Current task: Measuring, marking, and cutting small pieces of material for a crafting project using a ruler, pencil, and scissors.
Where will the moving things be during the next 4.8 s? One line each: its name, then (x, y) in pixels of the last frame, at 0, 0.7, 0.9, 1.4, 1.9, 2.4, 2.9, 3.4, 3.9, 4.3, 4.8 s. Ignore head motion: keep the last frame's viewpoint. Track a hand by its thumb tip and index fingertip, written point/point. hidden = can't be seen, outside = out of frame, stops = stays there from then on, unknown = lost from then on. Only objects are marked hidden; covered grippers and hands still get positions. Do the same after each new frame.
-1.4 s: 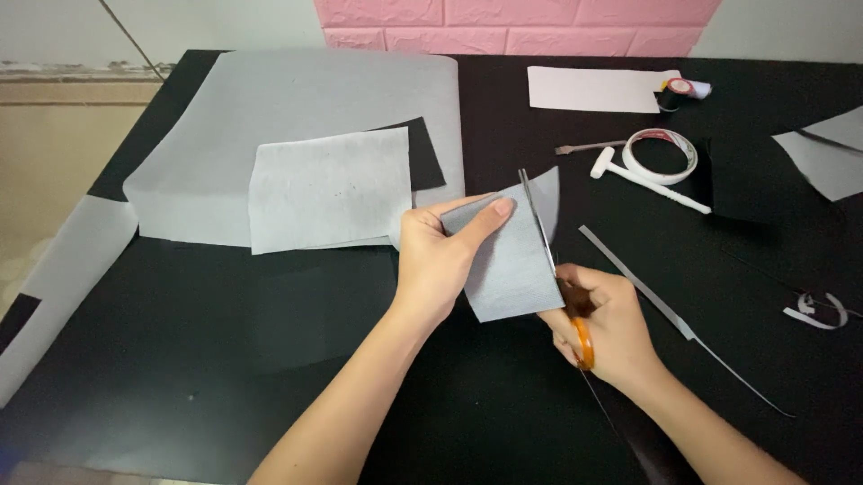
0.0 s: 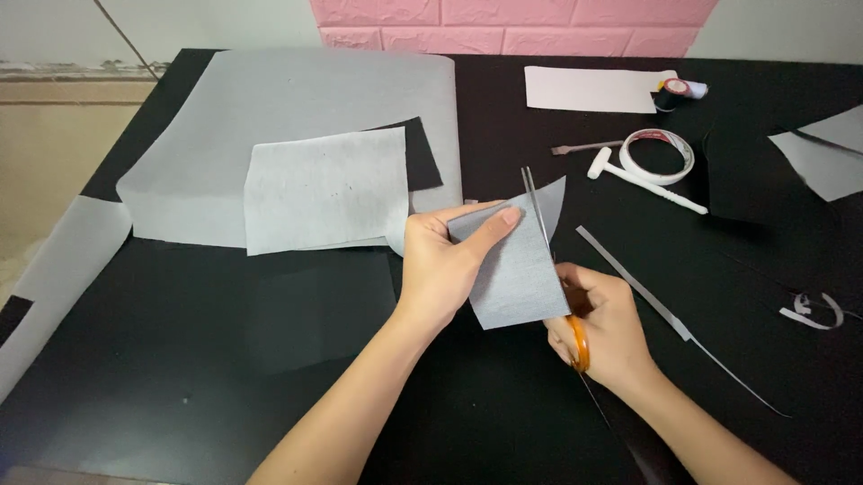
orange-handled scissors: (556, 273) (555, 271) (560, 266) (562, 266) (563, 262) (617, 220) (633, 256) (626, 246) stops
small grey and black rectangle of material: (515, 264) (514, 262) (516, 251) (520, 256) (525, 257) (513, 239) (514, 234) (556, 256) (592, 220) (597, 214) (516, 388)
larger grey and black rectangle of material: (328, 319) (328, 319) (328, 319) (328, 319) (328, 319) (328, 319) (328, 319) (328, 319) (328, 319) (481, 348) (456, 400)
left hand: (519, 216)/(514, 205) (518, 214)/(514, 211) (516, 206)/(511, 219) (517, 205)/(513, 202) (513, 212)/(510, 211) (501, 202)/(504, 203) (489, 198)/(502, 172) (533, 220)/(552, 190) (354, 336)/(343, 261) (447, 359)/(465, 358) (487, 343)/(464, 291)
right hand: (531, 322)/(527, 297) (529, 321)/(530, 299) (528, 317)/(533, 308) (541, 306)/(537, 296) (537, 303)/(541, 303) (578, 213)/(589, 246) (639, 278)/(653, 247) (552, 280)/(538, 261) (591, 240)/(587, 215) (611, 231)/(594, 216) (567, 373)/(503, 358)

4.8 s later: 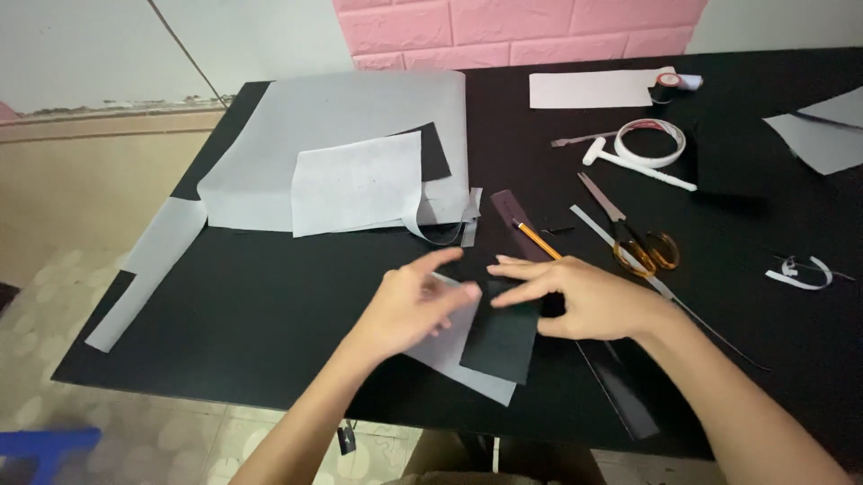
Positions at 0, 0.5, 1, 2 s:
small grey and black rectangle of material: (503, 331) (502, 339) (491, 343) (484, 351)
left hand: (476, 292)/(462, 258) (497, 310)/(493, 297) (485, 321)/(485, 277) (475, 354)/(460, 317)
right hand: (546, 319)/(491, 306) (536, 300)/(524, 272) (529, 310)/(531, 316) (521, 327)/(531, 333)

